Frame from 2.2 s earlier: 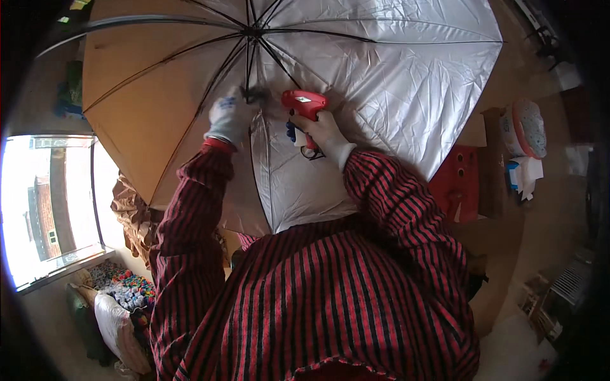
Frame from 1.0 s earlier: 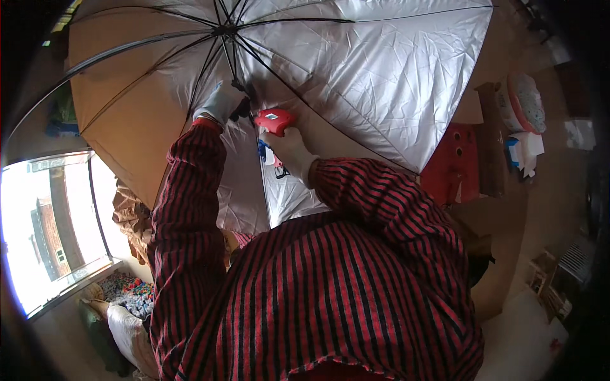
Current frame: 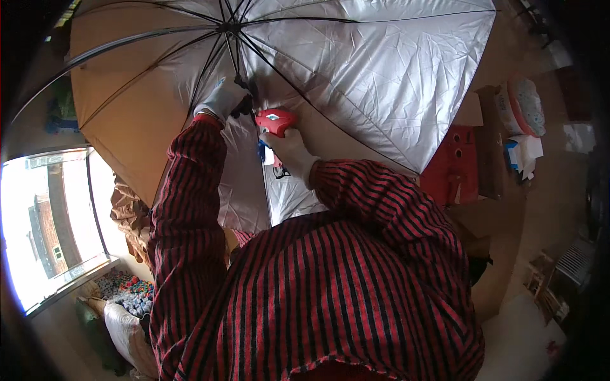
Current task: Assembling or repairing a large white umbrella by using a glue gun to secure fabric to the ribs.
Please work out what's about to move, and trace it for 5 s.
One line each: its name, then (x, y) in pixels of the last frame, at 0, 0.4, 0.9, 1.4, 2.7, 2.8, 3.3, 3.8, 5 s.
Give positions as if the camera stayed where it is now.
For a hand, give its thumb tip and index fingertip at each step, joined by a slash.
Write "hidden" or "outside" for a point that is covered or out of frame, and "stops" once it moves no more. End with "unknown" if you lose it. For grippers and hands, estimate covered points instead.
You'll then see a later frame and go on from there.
brown umbrella with silver lining: (259, 74) (258, 75) (264, 60) (258, 70) (263, 70) (261, 71) (257, 63) stops
red gun tool: (275, 125) (279, 121) (279, 109) (301, 96) (283, 121) (281, 122) (277, 111) (302, 94) (283, 114)
left hand: (248, 95)/(244, 98) (250, 92)/(248, 99) (237, 81)/(232, 81) (232, 98)/(213, 86) (252, 91)/(252, 93) (251, 92)/(251, 94) (235, 88)/(231, 88) (239, 90)/(221, 80) (260, 79)/(257, 88)
right hand: (265, 135)/(268, 140) (272, 124)/(269, 129) (267, 127)/(268, 128) (286, 107)/(289, 113) (274, 127)/(269, 131) (273, 126)/(267, 130) (271, 117)/(268, 119) (288, 101)/(288, 102) (273, 123)/(274, 125)

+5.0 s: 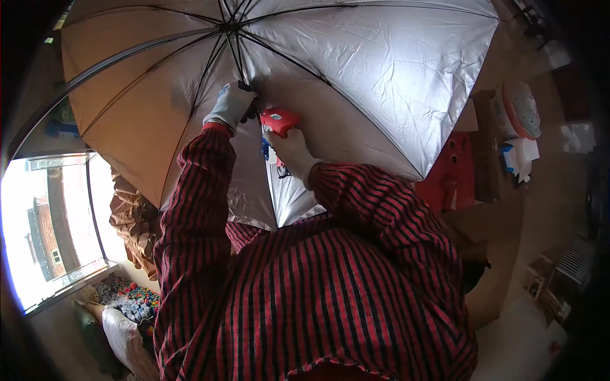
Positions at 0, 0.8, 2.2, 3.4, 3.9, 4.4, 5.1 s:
brown umbrella with silver lining: (257, 74) (258, 74) (250, 75) (260, 78) (251, 68) (236, 34) (101, 43)
red gun tool: (279, 126) (287, 123) (285, 120) (483, 133) hidden hidden hidden
left hand: (257, 91)/(254, 100) (256, 94)/(253, 98) (252, 95)/(253, 98) (212, 112)/(216, 104) (174, 82)/(191, 78) (214, 52)/(223, 52) (103, 20)/(117, 13)
right hand: (269, 135)/(270, 136) (277, 127)/(272, 129) (277, 126)/(273, 133) (474, 137)/(458, 126) (410, 170)/(413, 171) (424, 167)/(437, 161) (442, 113)/(437, 102)

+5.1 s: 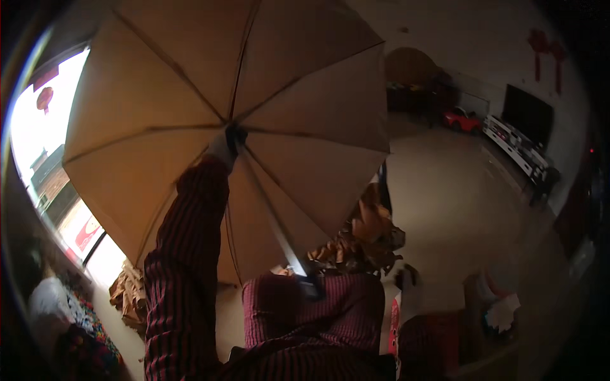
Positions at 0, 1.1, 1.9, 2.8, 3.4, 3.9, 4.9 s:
brown umbrella with silver lining: (229, 133) (226, 178) (264, 256) (211, 239) (257, 230) hidden hidden
brown umbrella with silver lining: hidden (337, 191) (337, 191) (337, 191) (337, 191) (348, 184) (384, 200)
left hand: (235, 123)/(241, 126) (282, 223)/(283, 213) (237, 290)/(248, 283) (161, 242)/(169, 242) (313, 231)/(302, 229) (328, 137)/(317, 124) (350, 73)/(348, 75)
right hand: (406, 272)/(407, 267) (352, 245)/(342, 255) (323, 288)/(324, 296) (329, 280)/(324, 265) (341, 280)/(335, 269) (368, 281)/(364, 270) (405, 251)/(392, 248)

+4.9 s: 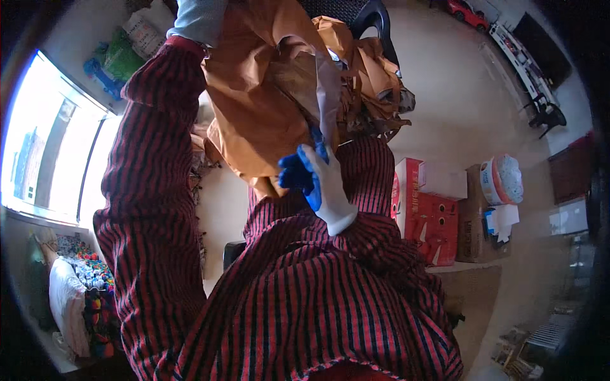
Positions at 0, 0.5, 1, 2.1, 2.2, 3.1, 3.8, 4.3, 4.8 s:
brown umbrella with silver lining: (267, 95) (277, 101) (294, 87) (178, 115) (182, 114) (70, 76) (63, 76) (87, 72) (146, 60)
left hand: outside outside outside (218, 121)/(235, 104) (217, 125)/(232, 112) (108, 74)/(122, 67) (96, 49)/(105, 39) (91, 43)/(103, 34) (118, 34)/(127, 15)
right hand: (304, 150)/(294, 142) (307, 143)/(312, 139) (310, 123)/(307, 144) (235, 128)/(243, 126) (231, 138)/(239, 137) (178, 109)/(183, 128) (240, 188)/(247, 212) (234, 237)/(233, 245) (237, 194)/(232, 174)

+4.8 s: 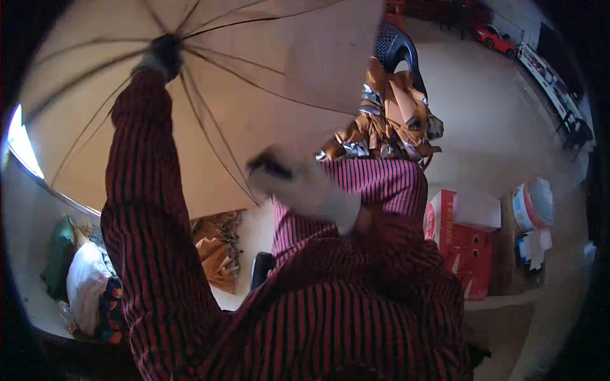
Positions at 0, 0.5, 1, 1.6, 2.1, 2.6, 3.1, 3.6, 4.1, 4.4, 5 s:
brown umbrella with silver lining: (195, 81) (334, 107) (346, 104) (346, 113) (342, 116) (340, 118) (342, 123) (337, 123) (346, 122) (340, 130) (349, 127)
red gun tool: hidden hidden hidden hidden hidden hidden hidden hidden (473, 265) (473, 265) (465, 275)
left hand: (171, 57)/(178, 42) (336, 97)/(337, 102) (320, 138)/(314, 134) (340, 180)/(334, 172) (336, 180)/(332, 172) (340, 184)/(337, 176) (341, 183)/(338, 174) (335, 179)/(330, 177) (330, 178)/(324, 169) stops
right hand: (258, 178)/(257, 166) (364, 171)/(373, 150) (376, 171)/(382, 159) (389, 157)/(387, 152) (388, 155)/(388, 143) (425, 125)/(425, 113) (427, 115)/(428, 111) (386, 162)/(388, 162) (389, 154)/(392, 151) (508, 188)/(510, 181) (461, 276)/(469, 277)

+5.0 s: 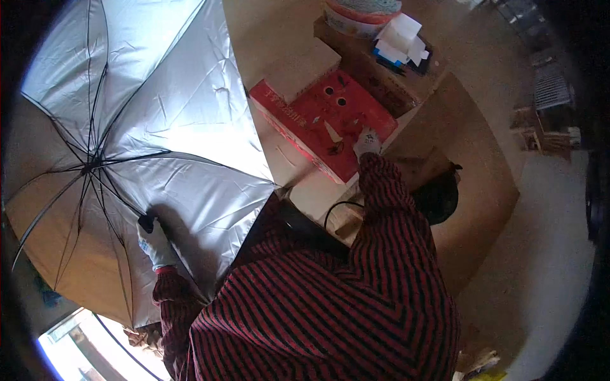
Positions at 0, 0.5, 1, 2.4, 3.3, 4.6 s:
brown umbrella with silver lining: (119, 167) (118, 171) (112, 172) (122, 167) (119, 173) (102, 169)
red gun tool: (360, 130) (356, 39) (137, 178) (149, 181) (146, 185) (149, 165)
left hand: (153, 219)/(148, 217) (157, 219)/(154, 218) (151, 219)/(149, 221) (135, 207)/(135, 206) (135, 208)/(136, 205) (135, 198)/(114, 202)
right hand: (357, 136)/(366, 130) (335, 55)/(332, 45) (129, 192)/(134, 191) (140, 190)/(137, 201) (135, 193)/(135, 204) (142, 179)/(143, 171)

